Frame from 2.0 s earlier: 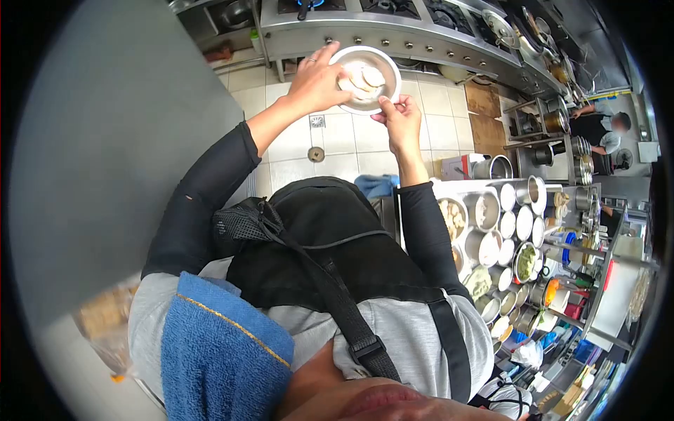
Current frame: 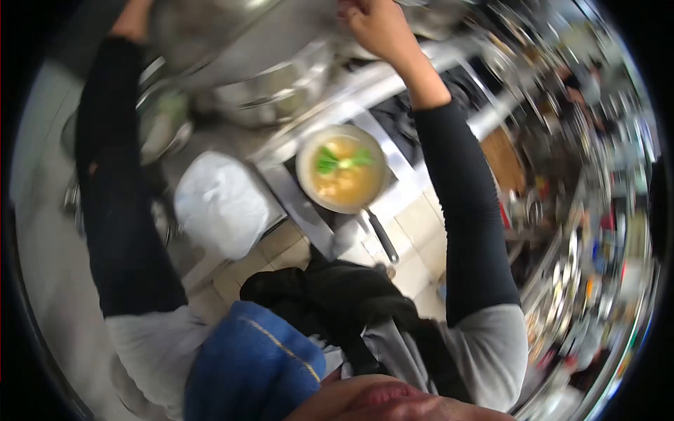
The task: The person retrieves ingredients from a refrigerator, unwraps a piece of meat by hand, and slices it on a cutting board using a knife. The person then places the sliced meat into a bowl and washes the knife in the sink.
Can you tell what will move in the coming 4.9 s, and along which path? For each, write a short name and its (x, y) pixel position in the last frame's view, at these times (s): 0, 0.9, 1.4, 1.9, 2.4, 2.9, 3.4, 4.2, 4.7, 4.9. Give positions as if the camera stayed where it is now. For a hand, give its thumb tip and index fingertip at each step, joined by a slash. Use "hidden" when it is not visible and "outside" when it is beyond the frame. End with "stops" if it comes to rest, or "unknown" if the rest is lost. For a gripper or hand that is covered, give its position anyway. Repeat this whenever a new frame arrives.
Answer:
left hand: outside (518, 216)/(545, 200) (571, 366)/(583, 368) outside outside outside outside outside stops
right hand: (378, 18)/(371, 12) (445, 364)/(445, 364) (465, 397)/(463, 401) outside outside outside outside outside stops

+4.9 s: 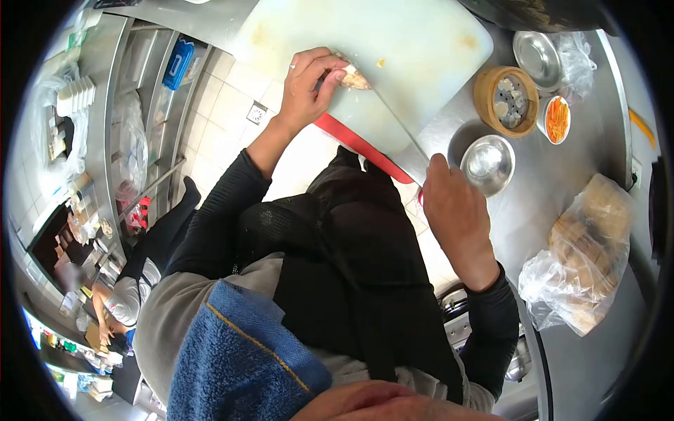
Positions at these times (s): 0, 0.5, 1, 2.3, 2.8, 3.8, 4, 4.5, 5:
yellow-handled kitchen knife: (409, 135) (367, 77) (385, 102) (381, 79) (367, 90) (390, 125) (391, 124) (360, 84) (387, 109)
piece of meat: (353, 78) (354, 74) (358, 70) (352, 67) (355, 66) (355, 62) stops
left hand: (342, 73)/(342, 65) (342, 75)/(341, 64) (339, 74)/(338, 64) (329, 72)/(327, 65) (326, 73)/(323, 65) (328, 76)/(326, 68) (327, 76)/(325, 68) (324, 75)/(322, 65) (319, 72)/(317, 67)
right hand: (435, 177)/(439, 175) (387, 108)/(396, 106) (413, 141)/(417, 139) (401, 119)/(411, 113) (384, 120)/(392, 116) (424, 173)/(432, 169) (422, 167)/(434, 165) (372, 110)/(387, 103) (414, 143)/(427, 144)

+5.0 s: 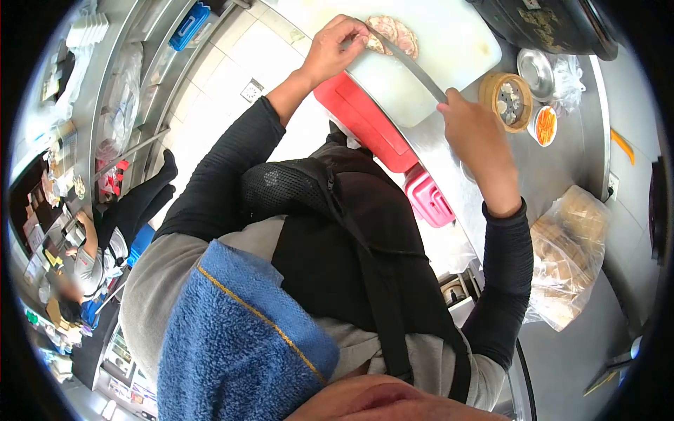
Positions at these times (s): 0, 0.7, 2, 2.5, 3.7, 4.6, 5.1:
yellow-handled kitchen knife: (423, 77) (416, 64) (386, 54) (384, 58) (436, 127) (493, 222) (483, 220)
piece of meat: (390, 37) (389, 36) (392, 35) (394, 37) (402, 38) (487, 157) (486, 164)
left hand: (365, 38)/(364, 34) (360, 38)/(359, 33) (358, 35)/(356, 31) (357, 39)/(356, 34) (407, 69)/(407, 15) (493, 185)/(505, 150) (449, 183)/(470, 160)
right hand: (444, 106)/(453, 110) (430, 93)/(442, 92) (396, 70)/(407, 67) (394, 80)/(404, 76) (448, 140)/(439, 148) (487, 242)/(491, 240) (484, 235)/(490, 220)

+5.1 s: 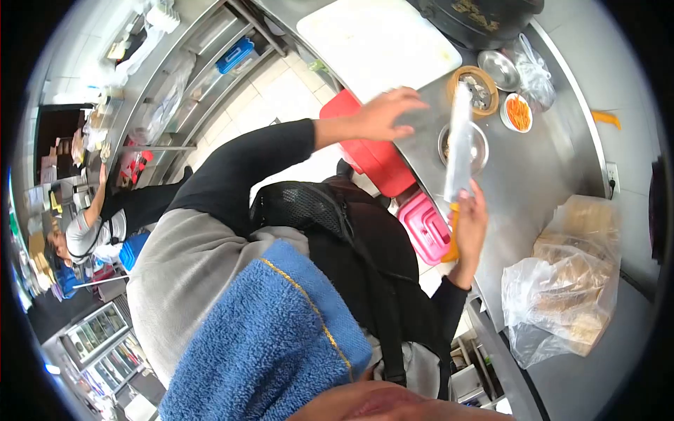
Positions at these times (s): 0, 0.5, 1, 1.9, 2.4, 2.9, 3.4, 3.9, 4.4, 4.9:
yellow-handled kitchen knife: (457, 177) (378, 102) (322, 64) (339, 82) (329, 60) (324, 84) (403, 285) (399, 398) outside outside
left hand: (409, 131)/(423, 104) (333, 65)/(314, 34) (338, 52)/(333, 21) (265, 19)/(269, 9) (299, 37)/(298, 16) (294, 18)/outside (407, 150)/(427, 117) (459, 344)/(481, 347) (448, 415)/(454, 420) (470, 418)/(477, 419)
right hand: (461, 192)/(466, 179) (382, 111)/(391, 101) (321, 71)/(333, 63) (339, 93)/(352, 88) (331, 70)/(341, 61) (327, 93)/(339, 82) (393, 295)/(391, 291) (392, 399)/(394, 395) outside outside

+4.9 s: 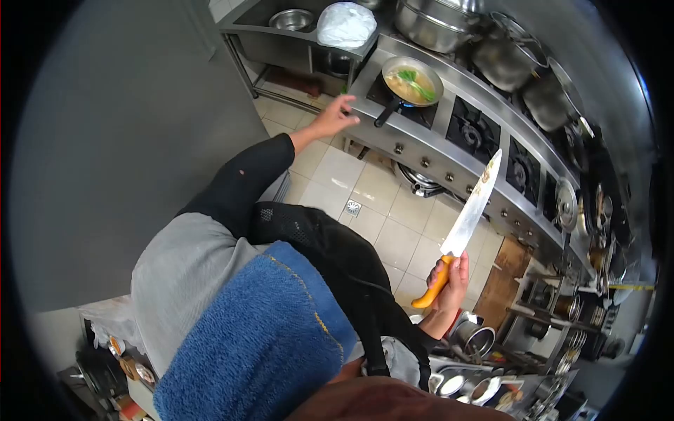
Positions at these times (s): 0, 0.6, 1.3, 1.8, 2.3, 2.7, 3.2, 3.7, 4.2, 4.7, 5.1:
yellow-handled kitchen knife: (459, 236) (434, 115) (386, 24) outside outside outside outside outside outside stops
left hand: (355, 121)/(353, 99) (299, 14)/(290, 9) outside outside outside outside outside outside outside outside outside
right hand: (455, 261)/(456, 249) (417, 127)/(424, 129) (377, 29)/(381, 32) outside outside outside outside outside outside outside outside

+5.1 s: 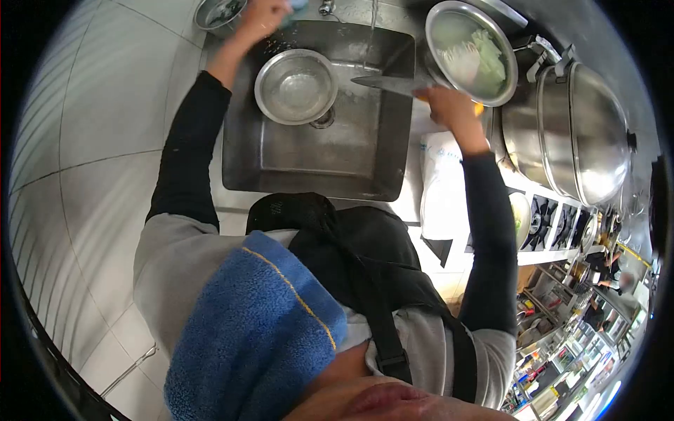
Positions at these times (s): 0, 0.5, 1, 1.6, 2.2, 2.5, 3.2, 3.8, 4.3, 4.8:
yellow-handled kitchen knife: (405, 87) (356, 25) (399, 37) (394, 43) (439, 83) (451, 118) (447, 147) (439, 147) (430, 152) (434, 154)
blue sponge: (292, 7) (223, 11) stops
left hand: (287, 10)/(281, 7) (324, 39)/(332, 45) (386, 15)/(389, 18) (398, 34)/(399, 38) outside/(344, 0) outside (380, 0)/(391, 4) outside outside outside
right hand: (430, 102)/(419, 94) (377, 21)/(368, 14) (420, 56)/(425, 47) (416, 65)/(418, 58) (455, 116)/(464, 112) (458, 158)/(470, 156) (444, 183)/(454, 185) (439, 187)/(450, 191) (433, 192)/(443, 196) (434, 195)/(444, 200)

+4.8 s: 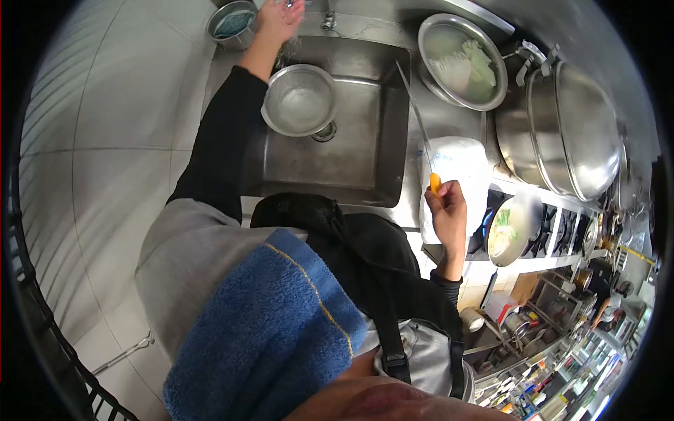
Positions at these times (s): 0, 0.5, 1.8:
yellow-handled kitchen knife: (429, 154) (451, 167) (328, 72)
left hand: outside/(294, 7) outside (312, 47)/(313, 49)
right hand: (431, 193)/(441, 197) (445, 205)/(455, 208) (340, 94)/(354, 80)

